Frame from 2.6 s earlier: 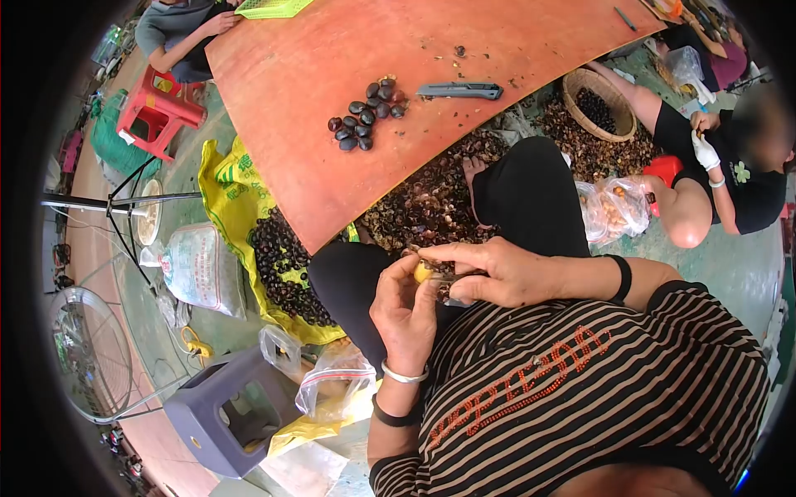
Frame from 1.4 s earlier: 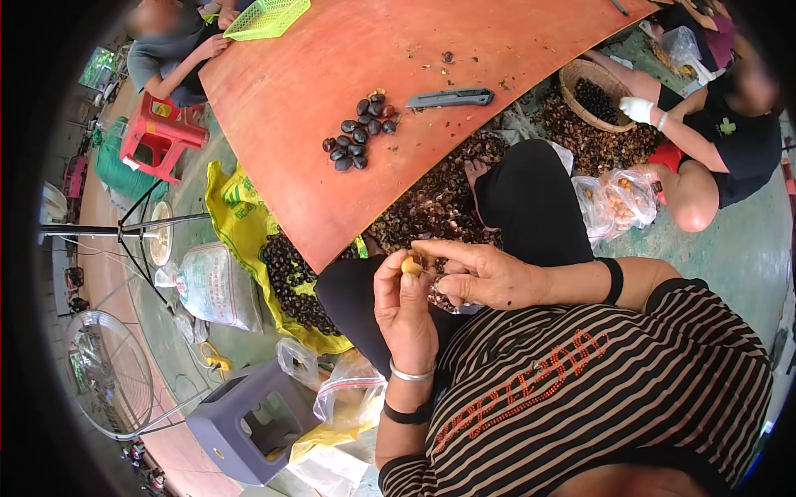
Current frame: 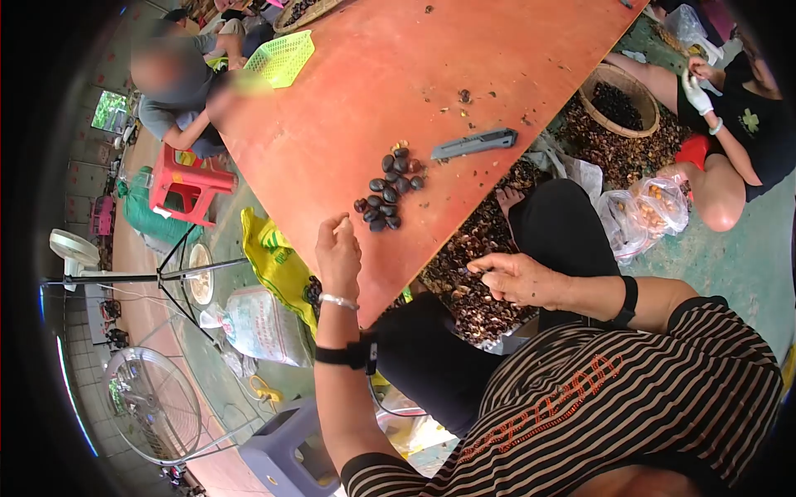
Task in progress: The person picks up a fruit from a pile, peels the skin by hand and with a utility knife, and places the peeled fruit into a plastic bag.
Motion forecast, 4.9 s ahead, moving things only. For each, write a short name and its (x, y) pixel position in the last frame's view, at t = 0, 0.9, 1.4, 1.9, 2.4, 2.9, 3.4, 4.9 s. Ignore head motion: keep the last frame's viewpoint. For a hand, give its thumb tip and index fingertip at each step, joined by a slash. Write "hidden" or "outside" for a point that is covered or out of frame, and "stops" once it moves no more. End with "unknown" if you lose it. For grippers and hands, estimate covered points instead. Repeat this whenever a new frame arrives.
peeled yellow fruit: hidden hidden hidden (440, 388) (445, 380) (451, 373) (444, 366) hidden
dark-skinned oval fruit: (361, 205) (406, 287) (452, 364) (453, 379) (450, 375) (439, 352) (436, 351) (383, 282)
blue-grey utility knife: (475, 144) (475, 144) (475, 144) (475, 144) (475, 144) (475, 144) (475, 144) (459, 146)
small metal peeling blade: (479, 273) (478, 315) (477, 347) (475, 372) (473, 364) (467, 359) (465, 350) hidden
left hand: (349, 220)/(349, 215) (439, 319)/(438, 294) (458, 367)/(445, 348) (454, 383)/(442, 361) (453, 381)/(440, 357) (429, 358)/(429, 335) (425, 359)/(424, 329) (389, 283)/(379, 272)
right hand: (486, 280)/(471, 271) (479, 328)/(449, 288) (492, 364)/(457, 332) (481, 388)/(447, 352) (484, 372)/(451, 348) (476, 366)/(445, 340) (474, 361)/(444, 328) (474, 155)/(471, 138)

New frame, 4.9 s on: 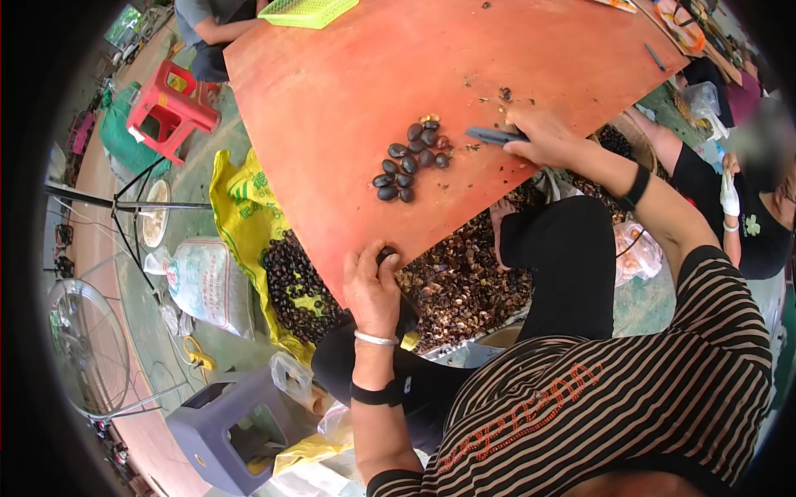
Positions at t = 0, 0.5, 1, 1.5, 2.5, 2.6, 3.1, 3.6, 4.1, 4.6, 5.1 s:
peeled yellow fruit: hidden hidden hidden (413, 317) (450, 369) (449, 369) (444, 367) (466, 371) (451, 377) (448, 363) (448, 361)
dark-skinned oval fruit: (386, 256) (382, 256) (380, 253) (426, 295) (467, 357) (458, 355) (459, 356) (486, 361) (471, 365) (465, 351) (464, 350)
blue-grey utility knife: (502, 137) (413, 242) (453, 227) (502, 125) (540, 151) stops
left hand: (391, 259)/(383, 244) (386, 260)/(377, 244) (381, 254)/(373, 242) (430, 301)/(415, 279) (476, 359)/(465, 346) (465, 360)/(451, 339) (467, 356)/(453, 344) (490, 365)/(476, 350) (478, 370)/(461, 359) (468, 353)/(454, 336) (476, 352)/(459, 340)
right hand: (511, 150)/(512, 134) (434, 250)/(410, 234) (468, 231)/(444, 216) (503, 155)/(487, 136) (485, 312)/(465, 294) (493, 333)/(466, 313) (496, 365)/(462, 333) (488, 310)/(466, 292) (501, 372)/(461, 348) (494, 335)/(469, 314) (496, 362)/(463, 338)

